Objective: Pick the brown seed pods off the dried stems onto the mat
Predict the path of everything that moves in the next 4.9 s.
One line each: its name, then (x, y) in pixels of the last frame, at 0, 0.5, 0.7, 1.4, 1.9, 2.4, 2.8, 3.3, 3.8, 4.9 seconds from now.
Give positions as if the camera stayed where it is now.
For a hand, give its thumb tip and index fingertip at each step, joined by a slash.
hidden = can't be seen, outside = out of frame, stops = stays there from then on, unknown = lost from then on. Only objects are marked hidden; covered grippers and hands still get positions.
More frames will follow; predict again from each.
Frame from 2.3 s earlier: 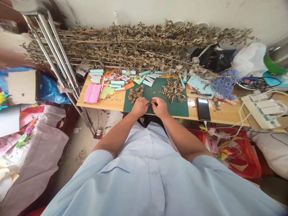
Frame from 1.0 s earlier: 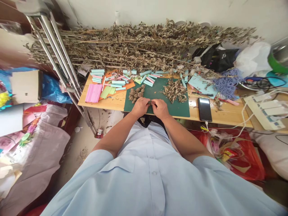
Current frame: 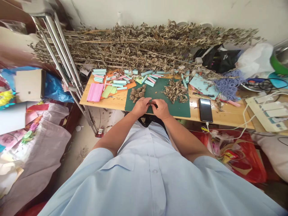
left hand: (148, 104)/(152, 100) (148, 106)/(151, 102) (146, 105)/(150, 103) (148, 104)/(148, 105) (149, 103)/(149, 105) (149, 102)/(149, 105) (149, 104)/(149, 106) (148, 105)/(149, 107) (150, 104)/(151, 104) (149, 105)/(150, 102)
right hand: (153, 105)/(151, 102) (153, 104)/(150, 105) (151, 105)/(150, 105) (151, 105)/(150, 105) (153, 104)/(151, 104) (155, 103)/(152, 103) (153, 104)/(151, 104) (154, 104)/(150, 104) (156, 102)/(154, 102) (161, 99)/(158, 95)

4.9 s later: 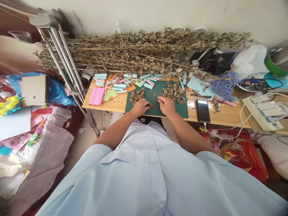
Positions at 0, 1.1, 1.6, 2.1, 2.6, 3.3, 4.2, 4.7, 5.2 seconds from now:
left hand: (149, 107)/(150, 104) (149, 107)/(151, 106) (149, 103)/(150, 101) (149, 103)/(151, 104) (149, 101)/(151, 104) (151, 100)/(151, 103) (149, 103)/(150, 106) stops
right hand: (160, 101)/(157, 98) (155, 103)/(152, 99) (154, 101)/(156, 97) (152, 103)/(153, 97) (154, 100)/(155, 96) (153, 102)/(152, 98) (153, 103)/(151, 97) (153, 103)/(151, 98) (155, 104)/(153, 99)

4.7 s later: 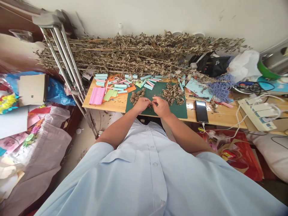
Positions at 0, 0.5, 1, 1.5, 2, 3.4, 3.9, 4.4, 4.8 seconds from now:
right hand: (154, 103)/(152, 98) (155, 104)/(153, 99) (154, 105)/(152, 102) (157, 106)/(155, 102) (156, 107)/(153, 103) (158, 109)/(155, 106) (161, 108)/(157, 106) (166, 117)/(163, 117) (165, 116)/(162, 113)

